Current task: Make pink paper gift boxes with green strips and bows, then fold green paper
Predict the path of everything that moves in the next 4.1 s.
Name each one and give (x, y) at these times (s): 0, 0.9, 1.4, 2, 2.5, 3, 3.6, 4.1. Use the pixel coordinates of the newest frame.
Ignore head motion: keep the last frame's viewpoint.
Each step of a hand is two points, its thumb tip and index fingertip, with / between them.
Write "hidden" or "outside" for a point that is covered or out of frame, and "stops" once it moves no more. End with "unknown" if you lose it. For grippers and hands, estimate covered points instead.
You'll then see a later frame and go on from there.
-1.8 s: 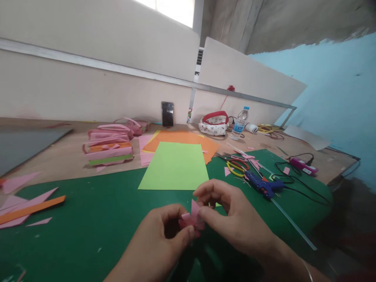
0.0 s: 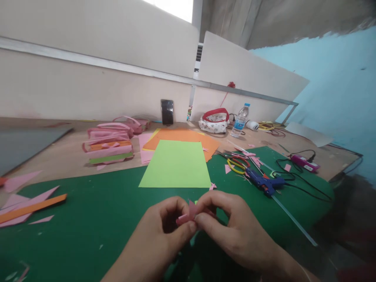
pink paper bow: (189, 215) (200, 226) (203, 230) (197, 224) (195, 224) (199, 229) (199, 232) (196, 235)
left hand: (205, 221)/(191, 223) (207, 228)/(200, 235) (200, 226)/(197, 240) (206, 224)/(195, 229) (207, 225)/(201, 231) (200, 221)/(195, 233) (192, 225)/(193, 238) (189, 224)/(197, 241)
right hand: (199, 217)/(193, 223) (205, 226)/(203, 230) (209, 223)/(206, 227) (205, 228)/(202, 224) (202, 222)/(198, 230) (203, 225)/(204, 230) (197, 227)/(202, 228) (196, 224)/(195, 223)

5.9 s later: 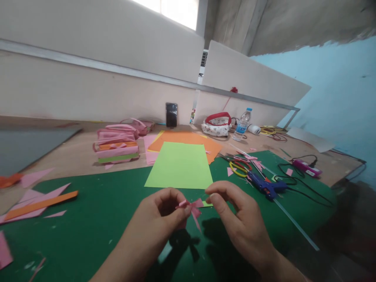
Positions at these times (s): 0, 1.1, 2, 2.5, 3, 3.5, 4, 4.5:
pink paper bow: (192, 207) (192, 206) (195, 211) (194, 210) (198, 210) (202, 211) (200, 216) (199, 221)
left hand: (199, 203)/(185, 211) (198, 204)/(193, 205) (201, 208)/(196, 208) (200, 207)/(196, 207) (196, 213)/(196, 203) (195, 219)/(198, 223) (195, 219)/(195, 229) (196, 222)/(196, 226)
right hand: (209, 200)/(206, 197) (197, 212)/(195, 214) (199, 212)/(196, 218) (199, 209)/(194, 217) (201, 211)/(203, 217) (202, 218)/(204, 222) (204, 223)/(206, 223) (203, 229)/(208, 232)

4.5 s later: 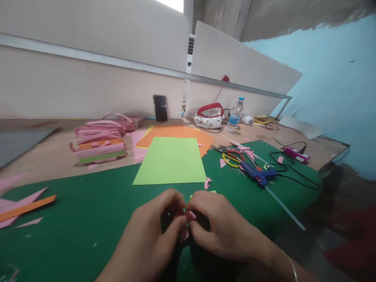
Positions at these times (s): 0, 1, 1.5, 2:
pink paper bow: (189, 216) (189, 209) (184, 208) (184, 212)
left hand: (185, 217)/(185, 221) (194, 209)/(188, 196) (189, 211)/(186, 219) (189, 206)/(184, 224)
right hand: (193, 223)/(198, 226) (193, 204)/(193, 214) (192, 205)/(191, 216) (191, 202)/(186, 201)

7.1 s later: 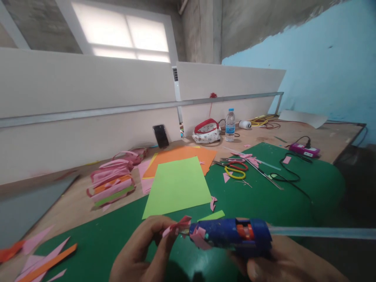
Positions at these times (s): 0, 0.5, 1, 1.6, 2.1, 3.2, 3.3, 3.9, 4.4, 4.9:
pink paper bow: hidden hidden (180, 232) (183, 236) (182, 236) (193, 259) (192, 250) (188, 251) (185, 247) (193, 242)
blue hot glue gun: (232, 234) (256, 179) (256, 185) stops
right hand: (249, 278)/(218, 257) (270, 184)/(259, 176) (189, 233)/(179, 221) (191, 233)/(188, 238) (194, 238)/(189, 243) (203, 256)/(195, 246) (201, 260)/(193, 244) (191, 244)/(184, 231) (197, 240)/(193, 247) (199, 239)/(199, 242)

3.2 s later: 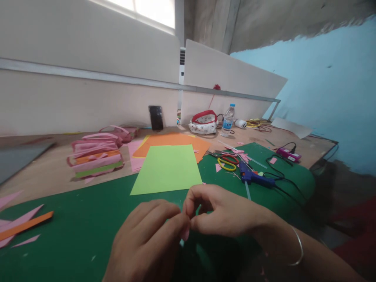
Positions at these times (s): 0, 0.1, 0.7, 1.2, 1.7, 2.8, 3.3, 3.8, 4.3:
pink paper bow: (186, 230) (185, 222) (184, 222) (180, 219) (187, 216) (182, 217) (181, 210) stops
left hand: (175, 227)/(188, 229) (175, 229)/(188, 230) (172, 227)/(182, 225) (187, 214)/(183, 226) (191, 209)/(186, 228) (185, 208)/(178, 230) (183, 202)/(181, 217) (183, 203)/(174, 223) (180, 205)/(174, 224)
right hand: (195, 229)/(188, 220) (193, 231)/(187, 218) (188, 215)/(180, 205) (192, 214)/(188, 219) (192, 215)/(192, 218) (187, 216)/(175, 204) (178, 211)/(177, 202) (177, 214)/(177, 198) (173, 220)/(176, 205)

